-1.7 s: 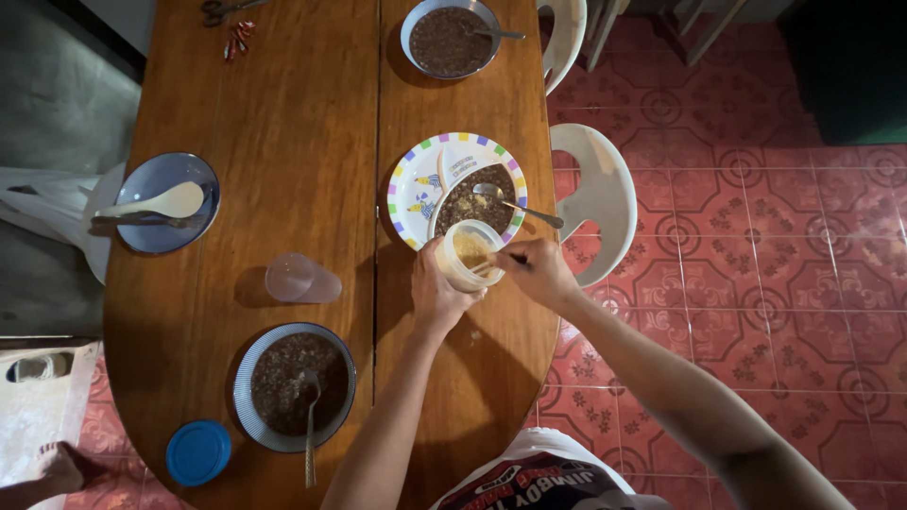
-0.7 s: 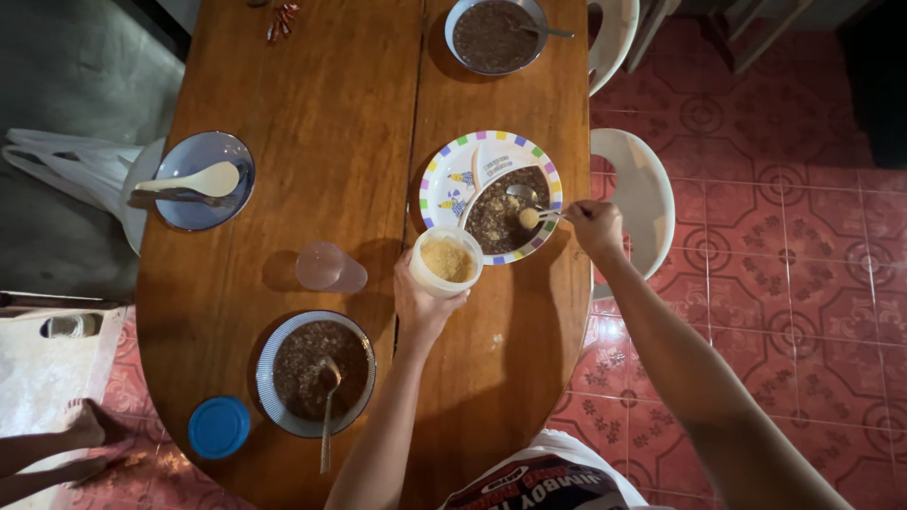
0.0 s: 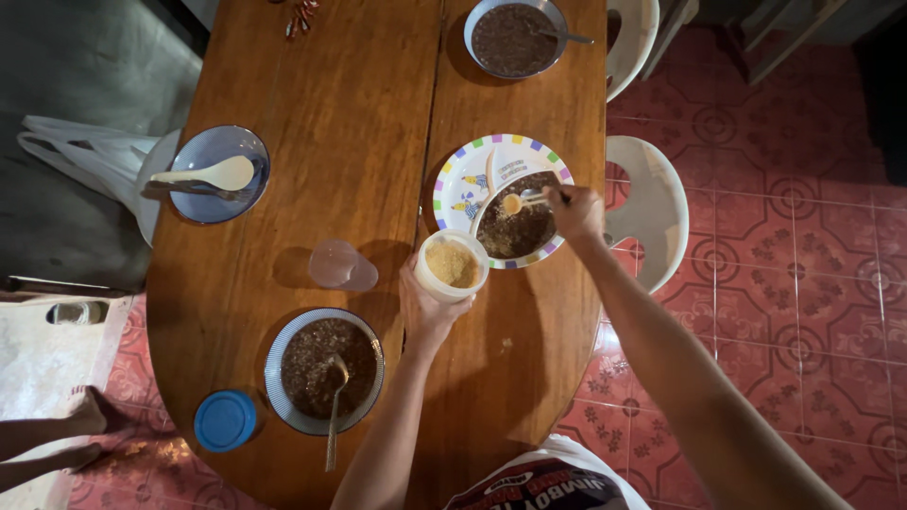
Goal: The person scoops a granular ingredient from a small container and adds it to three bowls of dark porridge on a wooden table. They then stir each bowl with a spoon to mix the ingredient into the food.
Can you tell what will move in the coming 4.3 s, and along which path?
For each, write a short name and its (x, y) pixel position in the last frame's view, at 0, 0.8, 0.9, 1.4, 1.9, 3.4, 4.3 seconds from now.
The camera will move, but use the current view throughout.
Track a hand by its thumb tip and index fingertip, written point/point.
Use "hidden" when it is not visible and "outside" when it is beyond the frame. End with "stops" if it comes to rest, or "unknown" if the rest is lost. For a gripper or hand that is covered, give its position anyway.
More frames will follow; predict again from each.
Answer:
small plastic container of yellow granules: (452, 266) (459, 266) (458, 265) (459, 266) (459, 269) (452, 289) (443, 281)
small white plastic scoop: (526, 201) (561, 173) (560, 174) (551, 173) (538, 211) (459, 290) (450, 284)
metal spoon: (546, 203) (546, 203) (546, 203) (546, 203) (546, 203) (551, 218) (550, 229)
left hand: (474, 292)/(421, 253) (481, 293)/(431, 252) (481, 292)/(429, 251) (481, 294)/(432, 251) (482, 294)/(430, 254) (481, 311)/(429, 271) (471, 305)/(416, 264)
right hand: (549, 191)/(553, 199) (577, 164)/(585, 170) (579, 165)/(587, 172) (574, 166)/(578, 169) (559, 206)/(562, 205) (545, 225)/(556, 202) (570, 234)/(568, 233)

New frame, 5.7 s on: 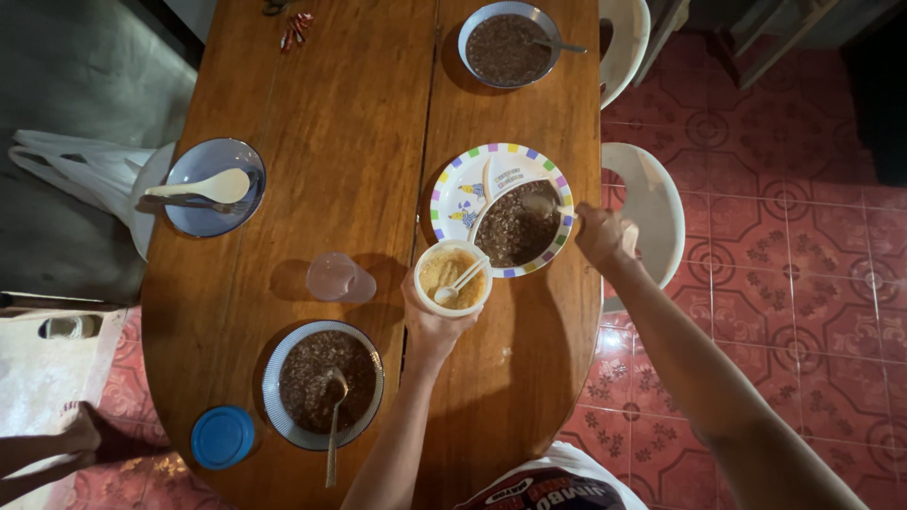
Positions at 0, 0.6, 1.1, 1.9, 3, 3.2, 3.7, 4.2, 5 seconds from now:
small plastic container of yellow granules: (452, 279) (456, 278) (457, 279) (455, 279) (459, 278) (459, 278) (460, 279) (454, 283) (415, 300)
small white plastic scoop: (459, 282) (463, 280) (463, 282) (463, 282) (466, 283) (464, 282) (466, 283) (460, 287) (424, 302)
metal spoon: (560, 208) (570, 188) (557, 205) (567, 205) (560, 213) (573, 201) (563, 219) (543, 240) (545, 239)
left hand: (480, 301)/(424, 262) (483, 300)/(427, 261) (484, 302)/(428, 262) (483, 301)/(430, 261) (486, 302)/(432, 263) (486, 302)/(432, 262) (487, 304)/(432, 262) (482, 307)/(426, 267) (450, 323)/(383, 290)
right hand: (584, 223)/(580, 216) (595, 205)/(587, 194) (582, 209)/(577, 208) (582, 216)/(578, 214) (585, 220)/(581, 217) (592, 202)/(589, 201) (585, 224)/(585, 221) (561, 237)/(561, 237) (562, 235)/(563, 234)

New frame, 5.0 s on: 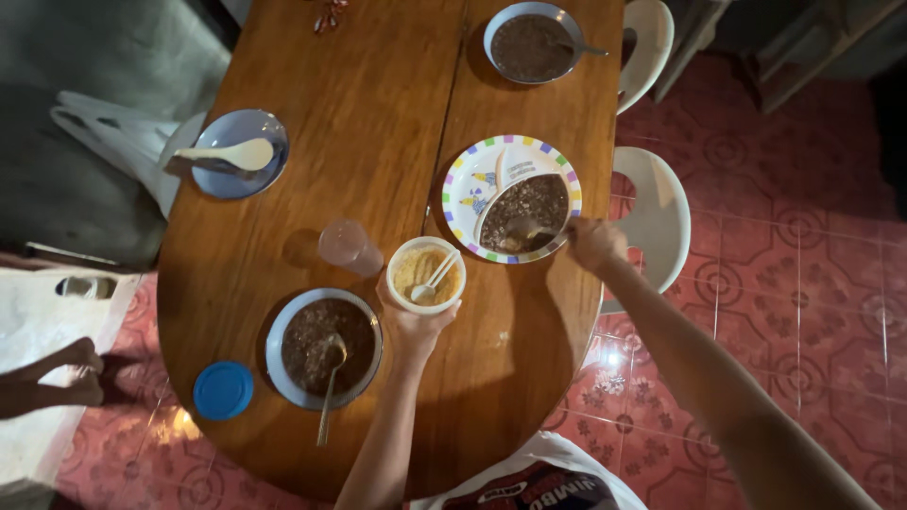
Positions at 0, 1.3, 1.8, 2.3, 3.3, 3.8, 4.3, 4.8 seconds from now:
small plastic container of yellow granules: (425, 276) (488, 285) (490, 293) (495, 295) stops
small white plastic scoop: (434, 279) (497, 282) (498, 289) (505, 292) stops
metal spoon: (553, 235) (550, 184) (521, 178) (548, 166) (543, 194) (525, 172) (520, 191) (535, 193)
left hand: (457, 301)/(395, 264) (529, 285)/(460, 289) (532, 292)/(463, 300) (538, 296)/(467, 301) (544, 297)/(473, 304) stops
right hand: (570, 231)/(571, 230) (567, 174)/(562, 176) (536, 170)/(529, 171) (567, 158)/(562, 155) (563, 186)/(560, 186) (541, 159)/(534, 159) (535, 178)/(527, 181) (550, 185)/(548, 182)

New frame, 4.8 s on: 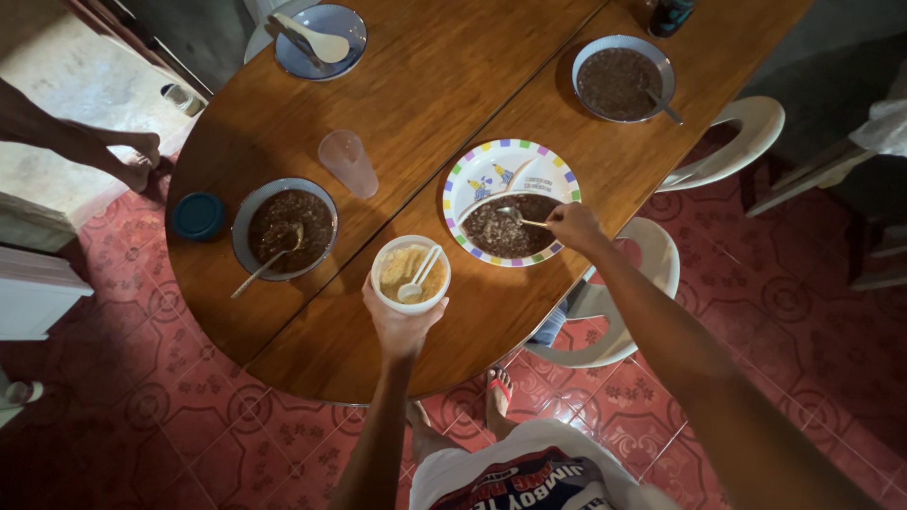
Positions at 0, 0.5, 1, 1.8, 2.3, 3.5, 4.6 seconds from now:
small plastic container of yellow granules: (410, 275) (416, 274) (421, 273) (423, 271) (434, 271) (429, 268) (431, 260)
small white plastic scoop: (418, 278) (426, 277) (429, 276) (432, 274) (441, 272) (438, 269) (441, 263)
metal spoon: (531, 222) (544, 225) (533, 241) (555, 229) (540, 241) (546, 226) (555, 245)
left hand: (443, 298)/(380, 266) (450, 300)/(387, 265) (454, 298)/(391, 263) (457, 298)/(399, 260) (464, 296)/(404, 261) (461, 294)/(402, 259) (465, 287)/(408, 250)
right hand: (548, 223)/(550, 221) (562, 230)/(562, 228) (554, 246)/(556, 245) (574, 234)/(575, 234) (564, 242)/(565, 239) (570, 230)/(573, 229) (572, 245)/(574, 245)

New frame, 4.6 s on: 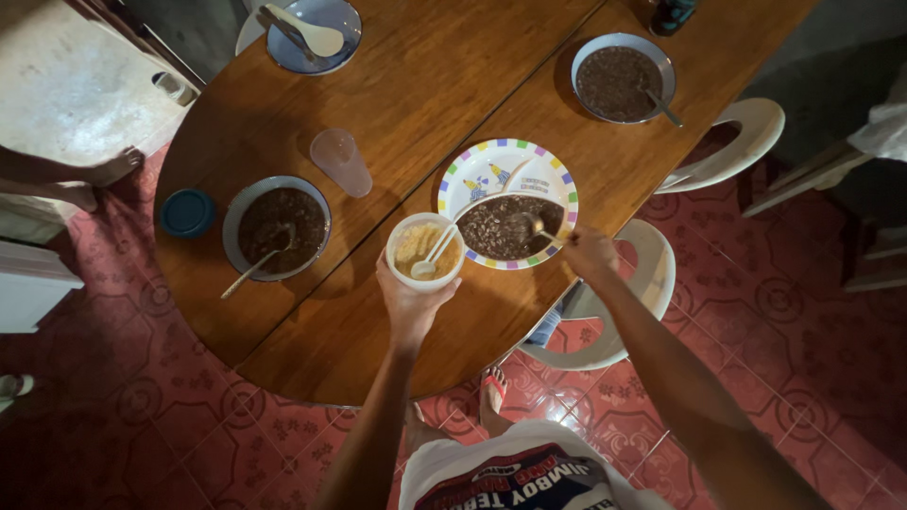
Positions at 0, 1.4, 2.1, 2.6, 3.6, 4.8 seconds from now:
small plastic container of yellow granules: (424, 252) (453, 250) (581, 185) (615, 131) (574, 105) (550, 99)
small white plastic scoop: (434, 255) (461, 254) (587, 186) (645, 106) (583, 105) (633, 43)
metal spoon: (548, 237) (526, 231) (529, 239) stops
left hand: (458, 279)/(400, 242) (482, 282)/(429, 237) (597, 216)/(554, 160) (633, 165)/(595, 117) (572, 142)/(550, 79) (563, 134)/(527, 81)
right hand: (566, 237)/(568, 237) (544, 240)/(557, 229) (621, 174)/(614, 156) (665, 96)/(664, 88) (600, 98)/(602, 101) (653, 39)/(657, 45)

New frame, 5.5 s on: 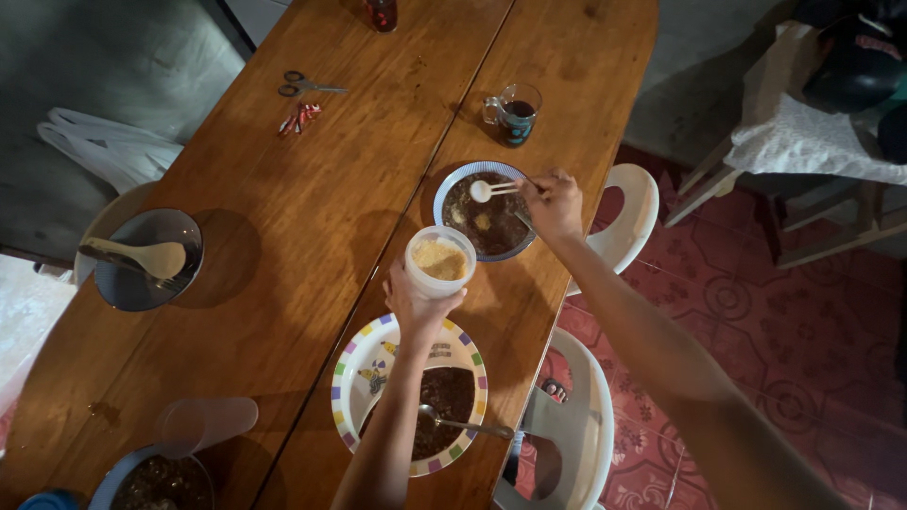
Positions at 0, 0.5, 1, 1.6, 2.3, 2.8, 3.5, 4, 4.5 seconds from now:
small plastic container of yellow granules: (439, 262) (460, 250) (466, 250) (436, 261) (427, 267) (435, 268) (461, 259) (457, 247) (434, 249)
small white plastic scoop: (493, 190) (470, 252) (477, 249) (507, 218) (482, 213) (489, 206) (468, 259) (477, 230) (518, 181)
left hand: (463, 291)/(411, 252) (479, 284)/(431, 235) (479, 279)/(436, 233) (459, 294)/(400, 253) (453, 296)/(401, 253) (456, 299)/(400, 257) (473, 296)/(430, 245) (480, 275)/(432, 234) (461, 274)/(402, 241)
right hand: (518, 184)/(524, 183) (479, 253)/(478, 248) (493, 232)/(494, 235) (533, 205)/(536, 210) (496, 200)/(499, 201) (517, 198)/(514, 201) (475, 251)/(477, 253) (503, 211)/(503, 214) (542, 171)/(545, 179)

